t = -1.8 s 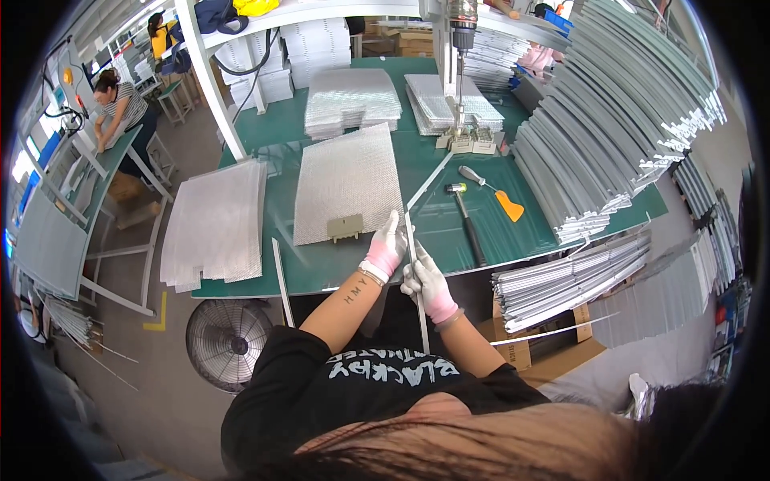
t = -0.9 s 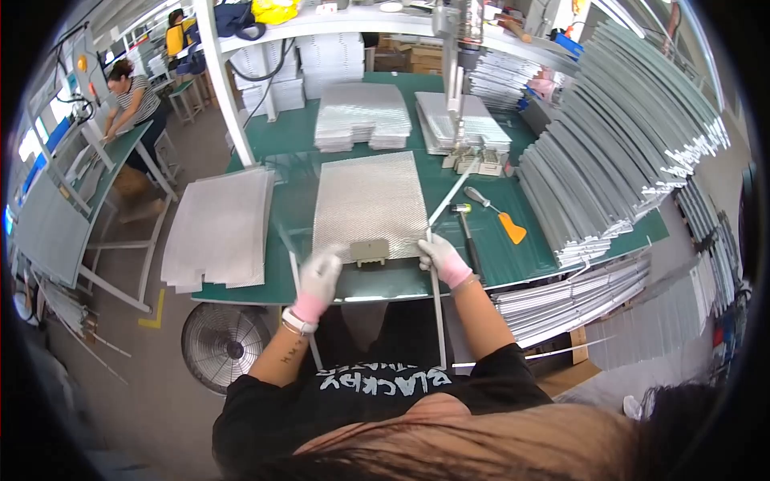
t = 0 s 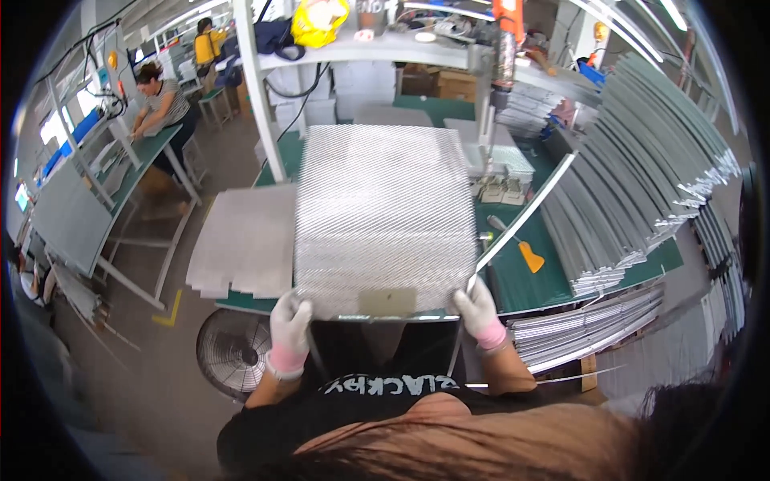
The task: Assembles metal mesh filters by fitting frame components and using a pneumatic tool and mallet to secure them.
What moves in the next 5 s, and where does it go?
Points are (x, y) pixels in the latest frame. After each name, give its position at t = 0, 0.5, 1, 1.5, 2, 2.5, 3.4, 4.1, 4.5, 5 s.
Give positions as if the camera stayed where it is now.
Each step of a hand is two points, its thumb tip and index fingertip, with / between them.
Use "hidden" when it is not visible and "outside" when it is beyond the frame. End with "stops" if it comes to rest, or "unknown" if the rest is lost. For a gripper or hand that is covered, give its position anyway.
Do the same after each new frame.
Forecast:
silver mesh panel with latch: (385, 219) (400, 113) (389, 155) (391, 211) (388, 240) (375, 237) (382, 307) (395, 212) (395, 267) (382, 223)
bent aluminum frame strip: (463, 319) (466, 252) (467, 234) (474, 240) (473, 253) (485, 260) (470, 320) (484, 218) (465, 283) (479, 253)
left hand: (310, 306)/(307, 286) (314, 201)/(310, 193) (332, 242)/(330, 229) (321, 226)/(322, 207) (328, 259)/(329, 244) (318, 289)/(330, 281) (419, 311)/(433, 301) (323, 247)/(318, 246) (328, 332)/(346, 328) (318, 275)/(318, 265)
right hand: (454, 291)/(450, 275) (465, 205)/(477, 223) (451, 238)/(452, 223) (464, 227)/(463, 212) (455, 258)/(454, 243) (489, 255)/(482, 259) (489, 359)/(487, 346) (478, 224)/(471, 225) (500, 318)/(484, 315) (479, 262)/(474, 264)

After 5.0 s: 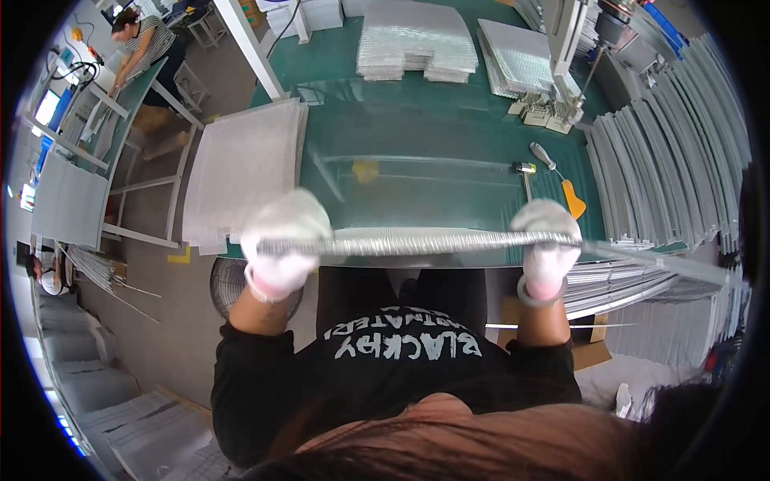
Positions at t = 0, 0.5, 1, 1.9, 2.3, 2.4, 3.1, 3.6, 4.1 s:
silver mesh panel with latch: (415, 243) (415, 182) (401, 203) (387, 187) (387, 186) (388, 188) (429, 157) (396, 148) (395, 150)
bent aluminum frame strip: (541, 240) (513, 198) (506, 225) (500, 224) (498, 223) (498, 227) (498, 153) (396, 105) (397, 105)
black-handled mallet with yellow tip: (528, 192) (528, 192) (528, 192) (528, 192) (528, 192) (528, 192) (530, 200) (661, 225) (615, 218)
left hand: (318, 260)/(317, 244) (310, 149)/(306, 144) (319, 167)/(317, 159) (306, 133)/(282, 110) (306, 135)/(281, 112) (304, 136)/(281, 116) (420, 121)/(440, 104) (512, 190)/(512, 152) (514, 185)/(496, 162)
right hand: (535, 241)/(526, 235) (525, 154)/(542, 105) (498, 177)/(458, 154) (446, 153)/(386, 119) (443, 152)/(387, 120) (442, 155)/(386, 123) (526, 222)/(537, 201) (639, 271)/(665, 228) (600, 258)/(619, 216)

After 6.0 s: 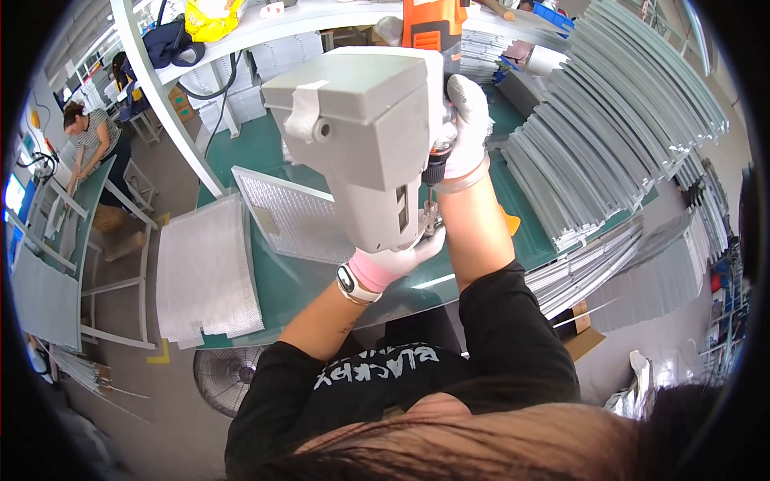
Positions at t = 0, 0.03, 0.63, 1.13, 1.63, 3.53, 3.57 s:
silver mesh panel with latch: (319, 220) (319, 220) (319, 229) (346, 296) (381, 330) (425, 347) (424, 346)
bent aluminum frame strip: (307, 190) (307, 190) (305, 194) (390, 267) (445, 316) (437, 328) (436, 326)
orange power driver with gray feeder: (397, 126) (399, 127) (410, 143) (414, 146) (416, 186) (445, 176) (453, 157)
left hand: (439, 228)/(429, 222) (440, 228)/(430, 222) (434, 234)/(424, 219) (340, 379)/(335, 376) (359, 283)/(345, 279) (418, 332)/(410, 320) (417, 330)/(406, 322)
right hand: (448, 69)/(388, 58) (449, 73)/(389, 61) (467, 91)/(404, 64) (478, 43)/(448, 39) (485, 100)/(455, 77) (510, 102)/(478, 81) (516, 76)/(486, 59)

